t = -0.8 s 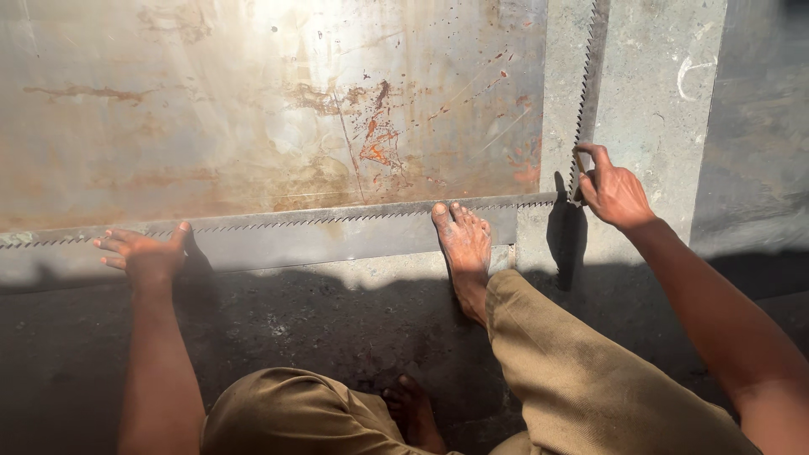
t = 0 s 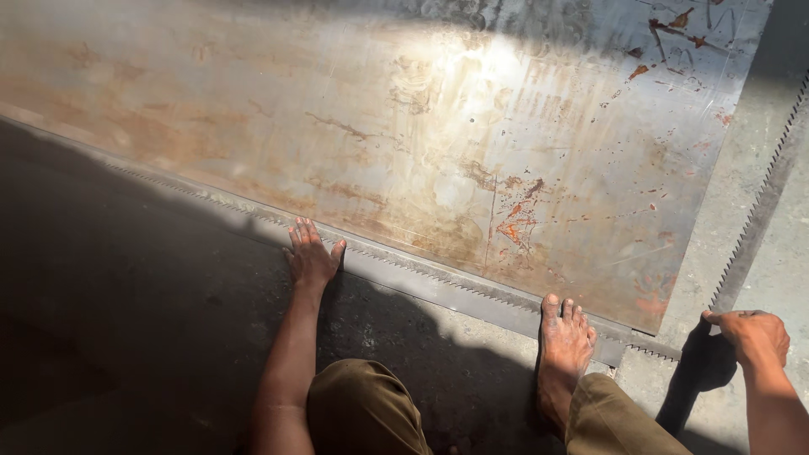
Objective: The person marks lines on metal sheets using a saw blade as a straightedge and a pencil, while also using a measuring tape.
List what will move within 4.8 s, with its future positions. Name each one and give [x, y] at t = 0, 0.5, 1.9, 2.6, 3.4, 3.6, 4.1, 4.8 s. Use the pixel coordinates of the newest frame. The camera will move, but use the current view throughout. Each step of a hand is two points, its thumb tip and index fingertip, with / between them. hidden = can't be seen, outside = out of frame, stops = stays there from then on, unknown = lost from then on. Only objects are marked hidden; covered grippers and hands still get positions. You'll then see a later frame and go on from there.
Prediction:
long toothed steel saw blade: [766, 200] [746, 242] [292, 100] [350, 60] [311, 60] [327, 63] [334, 64] [361, 42]
left hand: [344, 243]/[307, 220] [346, 244]/[306, 220] [349, 164]/[305, 174] [343, 161]/[310, 170] [285, 149]/[287, 189] [297, 144]/[296, 179] [307, 151]/[305, 185] [329, 182]/[339, 212]
right hand: [702, 313]/[733, 320] [644, 305]/[670, 302] [447, 76]/[463, 74] outside outside outside outside outside

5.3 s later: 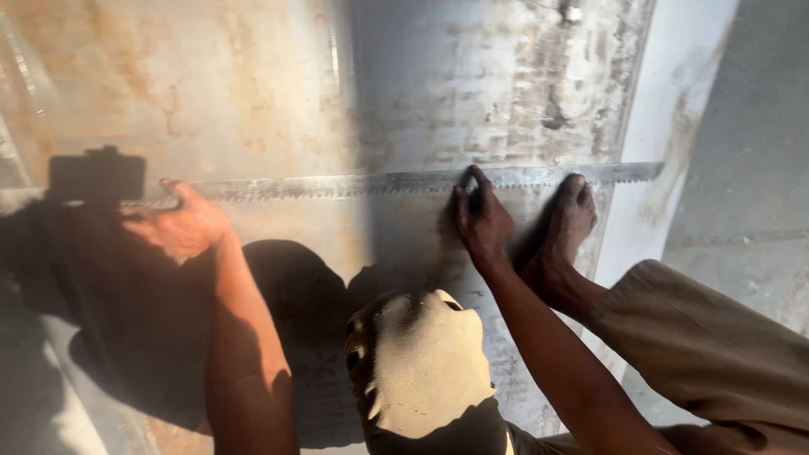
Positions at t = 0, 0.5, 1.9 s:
long toothed steel saw blade: [322, 187] [259, 187] [307, 190]
right hand: [460, 188]/[477, 166] [430, 148]/[418, 130] [660, 169]/[664, 161]

